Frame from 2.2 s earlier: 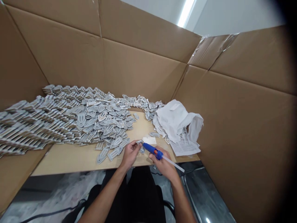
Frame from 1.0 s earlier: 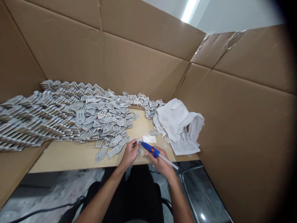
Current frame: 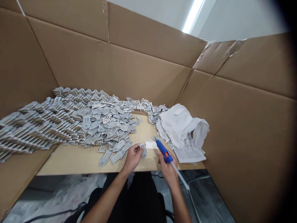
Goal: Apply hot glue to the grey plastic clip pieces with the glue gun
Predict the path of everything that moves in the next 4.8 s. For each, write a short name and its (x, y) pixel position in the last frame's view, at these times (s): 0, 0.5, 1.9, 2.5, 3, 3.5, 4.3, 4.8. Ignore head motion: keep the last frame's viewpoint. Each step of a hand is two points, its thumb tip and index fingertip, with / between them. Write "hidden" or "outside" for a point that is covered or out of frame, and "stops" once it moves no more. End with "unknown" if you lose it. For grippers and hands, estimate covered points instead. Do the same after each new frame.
blue hot glue gun: (164, 151) (168, 148) (136, 162) (132, 156) (145, 159) (175, 166) (176, 178) (150, 156)
grey plastic clip: (142, 146) (117, 102) hidden hidden hidden hidden hidden hidden
grey plastic clip: (156, 139) (156, 139) (156, 139) (156, 139) (156, 139) (159, 135) (142, 152) (133, 155)
left hand: (145, 147)/(145, 148) (122, 107)/(120, 104) (141, 121)/(140, 121) (139, 116)/(139, 115) (116, 103)/(113, 102) (158, 134)/(155, 134) (144, 153)/(141, 150) (136, 157)/(134, 157)
right hand: (158, 151)/(160, 159) (167, 148)/(162, 154) (137, 168)/(139, 164) (134, 166)/(135, 157) (145, 167)/(145, 164) (168, 168)/(167, 166) (169, 179)/(167, 176) (143, 161)/(144, 160)

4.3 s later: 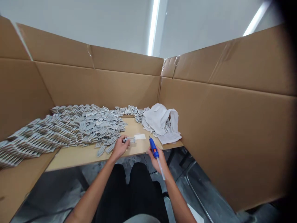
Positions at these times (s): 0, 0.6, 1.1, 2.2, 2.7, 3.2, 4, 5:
blue hot glue gun: (154, 148) (135, 140) (135, 141) (136, 138) (135, 138) (136, 139) (132, 140) (132, 141)
grey plastic clip: (129, 140) (123, 145) (126, 146) (126, 144) (125, 143) (124, 143) stops
left hand: (131, 139)/(129, 139) (126, 145)/(124, 146) (127, 147)/(126, 146) (127, 146)/(128, 145) (128, 144)/(128, 145) unknown
right hand: (148, 149)/(148, 149) (130, 144)/(132, 145) (128, 145)/(131, 147) (130, 142)/(132, 142) (128, 143)/(131, 142) (131, 140)/(133, 144) (129, 142)/(131, 147) (128, 142)/(131, 149)

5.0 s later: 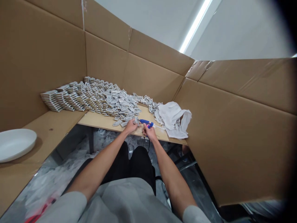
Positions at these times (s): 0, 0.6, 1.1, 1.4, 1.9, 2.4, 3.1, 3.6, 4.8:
blue hot glue gun: (147, 123) (150, 123) (151, 123) (149, 124) (148, 123) (147, 123) (148, 125) (152, 123) (153, 121)
left hand: (140, 124)/(140, 123) (141, 121)/(139, 121) (140, 123)/(136, 119) (139, 121)/(136, 120) (140, 122)/(136, 121) (140, 123)/(136, 122) (140, 123)/(136, 122) (138, 118)/(135, 120) (133, 123)/(134, 124)
right hand: (144, 123)/(143, 130) (148, 122)/(146, 128) (150, 121)/(147, 128) (148, 123)/(145, 129) (146, 123)/(145, 130) (145, 123)/(145, 131) (144, 123)/(144, 130) (153, 121)/(149, 126) (150, 120)/(148, 125)

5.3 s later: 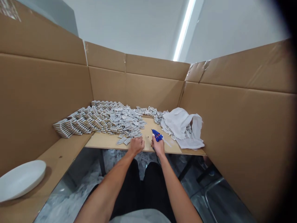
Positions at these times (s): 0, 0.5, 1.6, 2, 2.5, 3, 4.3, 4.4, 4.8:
white plastic bag: (182, 123) (182, 123) (182, 123) (182, 123) (182, 123) (182, 123) hidden hidden (160, 110)

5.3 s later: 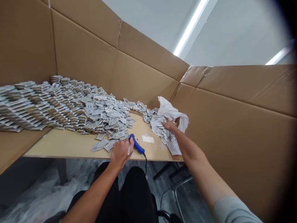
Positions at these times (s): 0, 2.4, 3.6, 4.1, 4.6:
blue hot glue gun: (136, 144) hidden (143, 130) stops
handful of grey plastic clips: (165, 124) (141, 132) stops
grey plastic clip: hidden (139, 141) (134, 137) (132, 136) (131, 136)
left hand: (131, 139)/(127, 144) (137, 144)/(138, 141) (138, 138)/(135, 136) (137, 137)/(133, 135) (136, 136)/(133, 135)

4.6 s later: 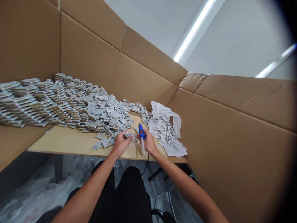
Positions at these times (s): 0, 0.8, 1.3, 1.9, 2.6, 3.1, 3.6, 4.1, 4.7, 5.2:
blue hot glue gun: (142, 131) (143, 139) (143, 139) (142, 139) (146, 140) (147, 141) (143, 141) (143, 141) (142, 141) (151, 139)
right hand: (137, 135)/(139, 135) (143, 140)/(139, 146) (142, 139)/(140, 149) (141, 140)/(139, 151) (143, 142)/(140, 147) (144, 141)/(141, 149) (141, 142)/(139, 152) (140, 142)/(140, 155) (138, 143)/(139, 154) (150, 137)/(146, 144)

